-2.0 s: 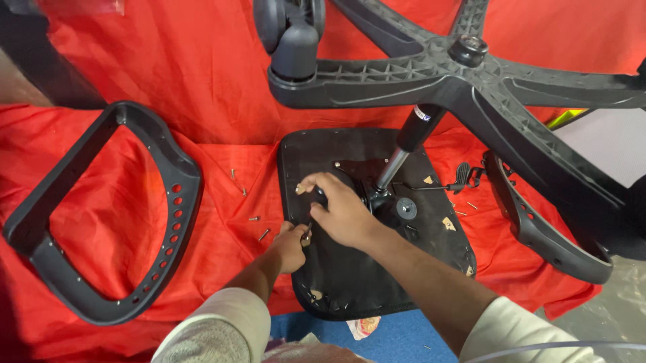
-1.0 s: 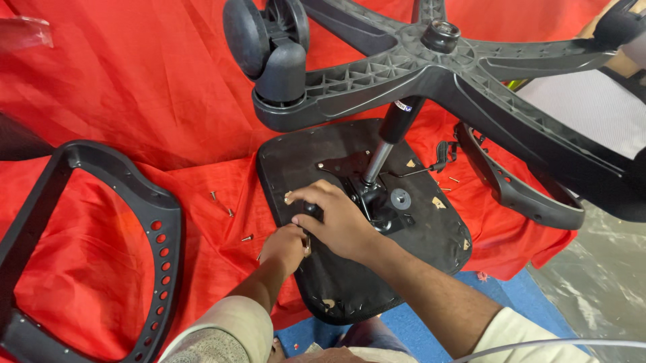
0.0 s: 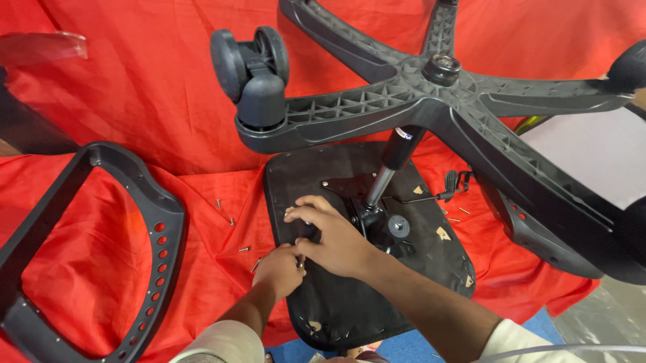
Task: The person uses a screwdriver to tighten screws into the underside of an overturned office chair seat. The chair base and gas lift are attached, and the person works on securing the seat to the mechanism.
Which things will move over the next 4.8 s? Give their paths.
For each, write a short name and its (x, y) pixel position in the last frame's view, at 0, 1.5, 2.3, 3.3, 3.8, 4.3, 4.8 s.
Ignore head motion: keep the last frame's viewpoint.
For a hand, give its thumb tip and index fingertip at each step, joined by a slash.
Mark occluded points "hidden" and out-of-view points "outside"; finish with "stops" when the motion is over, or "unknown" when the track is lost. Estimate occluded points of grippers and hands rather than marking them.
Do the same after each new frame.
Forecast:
black-handled screwdriver: (306, 233) (300, 225) (293, 231) (287, 235) (291, 233) (292, 225) (294, 228)
right hand: (299, 245)/(288, 219) (285, 234)/(273, 208) (268, 244)/(267, 229) (271, 249)/(265, 227) (276, 246)/(270, 225) (279, 240)/(276, 219) (275, 239)/(270, 217)

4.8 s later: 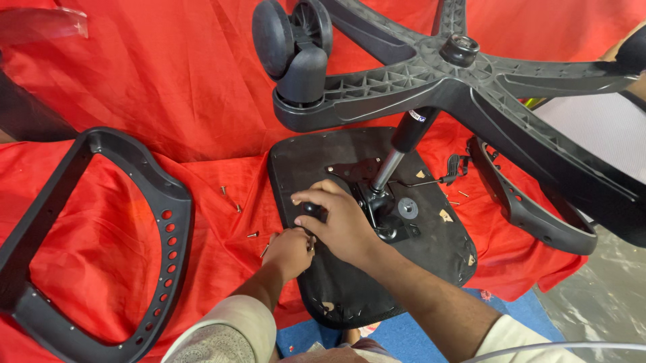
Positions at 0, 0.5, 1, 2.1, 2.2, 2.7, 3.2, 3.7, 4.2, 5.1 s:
black-handled screwdriver: (312, 214) (310, 219) (309, 219) (304, 220) (303, 222) (305, 214) (300, 220) (297, 225) (295, 231) (303, 221)
right hand: (300, 223)/(294, 201) (291, 230)/(292, 210) (303, 228)/(292, 206) (299, 229)/(290, 199) (295, 229)/(282, 206) (299, 224)/(293, 193) (293, 230)/(285, 201) (290, 233)/(278, 210) (281, 238)/(279, 224) (294, 232)/(284, 203)

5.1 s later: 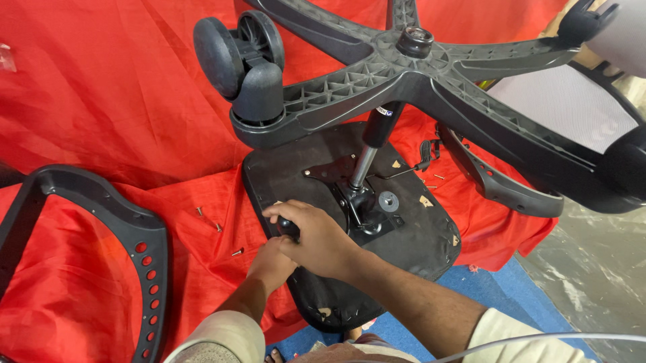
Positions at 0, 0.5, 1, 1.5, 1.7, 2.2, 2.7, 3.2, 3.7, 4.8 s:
right hand: (281, 244)/(267, 216) (276, 245)/(263, 220) (276, 250)/(263, 225) (273, 248)/(267, 229) (283, 244)/(265, 212) (269, 243)/(268, 220) (271, 245)/(268, 228) (266, 256)/(263, 239) (275, 241)/(258, 216) (270, 245)/(260, 226)

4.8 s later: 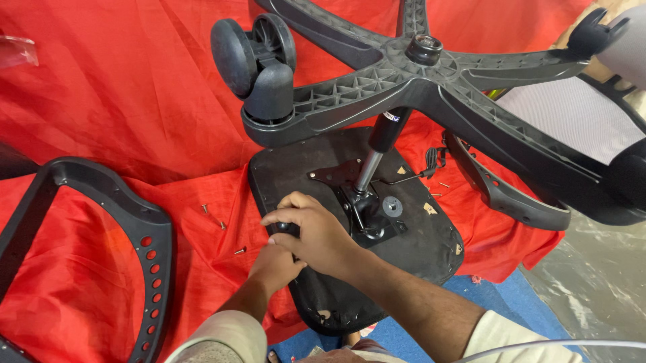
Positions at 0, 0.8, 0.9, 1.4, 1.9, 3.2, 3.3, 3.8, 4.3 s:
left hand: (305, 260)/(300, 251) (310, 255)/(307, 246) (309, 252)/(301, 244) (306, 260)/(304, 254) (309, 255)/(302, 245) (303, 246)/(303, 248) (303, 249)/(301, 249) (307, 242)/(307, 239) (304, 255)/(303, 245)
right hand: (274, 243)/(265, 225) (277, 241)/(265, 219) (284, 237)/(269, 200) (279, 241)/(273, 217) (280, 240)/(278, 219) (291, 245)/(282, 228) (283, 246)/(279, 231) (286, 240)/(280, 219) (289, 234)/(274, 212)

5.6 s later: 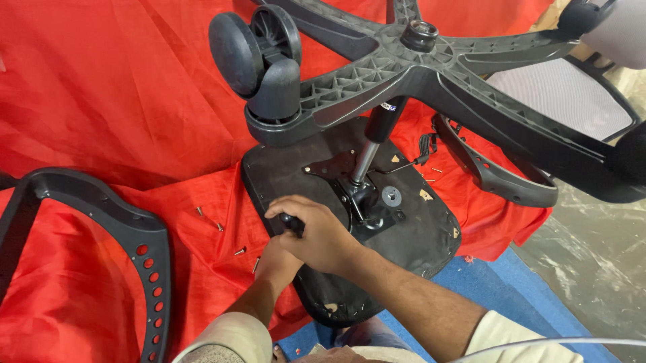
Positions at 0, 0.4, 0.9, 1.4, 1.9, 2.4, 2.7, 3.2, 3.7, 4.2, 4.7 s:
left hand: (307, 245)/(303, 241) (306, 246)/(306, 238) (306, 236)/(302, 237) (302, 238)/(297, 235) (307, 238)/(300, 239) (306, 249)/(302, 248) (314, 246)/(304, 238) (308, 231)/(303, 236) (308, 242)/(302, 240) (310, 239)/(301, 230) (308, 244)/(300, 231)
right hand: (282, 236)/(269, 213) (277, 245)/(265, 225) (293, 242)/(279, 221) (302, 235)/(279, 217) (304, 238)/(278, 214) (301, 233)/(284, 209) (304, 232)/(285, 216) (305, 237)/(285, 221) (298, 236)/(281, 215) (294, 238)/(283, 222) (300, 240)/(285, 221)

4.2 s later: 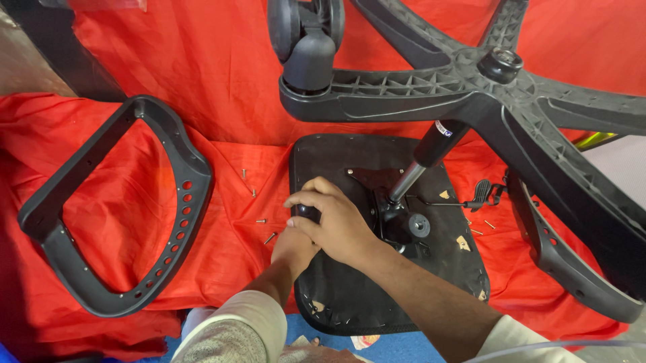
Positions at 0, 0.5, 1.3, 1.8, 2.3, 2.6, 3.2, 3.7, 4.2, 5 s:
left hand: (319, 240)/(315, 229) (315, 244)/(314, 229) (316, 242)/(318, 236) (317, 246)/(311, 240) (315, 245)/(313, 237) (319, 249)/(311, 236) (320, 241)/(312, 234) (311, 250)/(308, 243) (319, 245)/(313, 230) (313, 245)/(310, 240)
right hand: (293, 225)/(290, 206) (297, 227)/(291, 206) (297, 225)/(294, 193) (302, 216)/(300, 195) (294, 221)/(295, 201) (303, 221)/(295, 196) (301, 225)/(288, 196) (295, 221)/(291, 194) (292, 222)/(290, 204) (302, 225)/(294, 194)

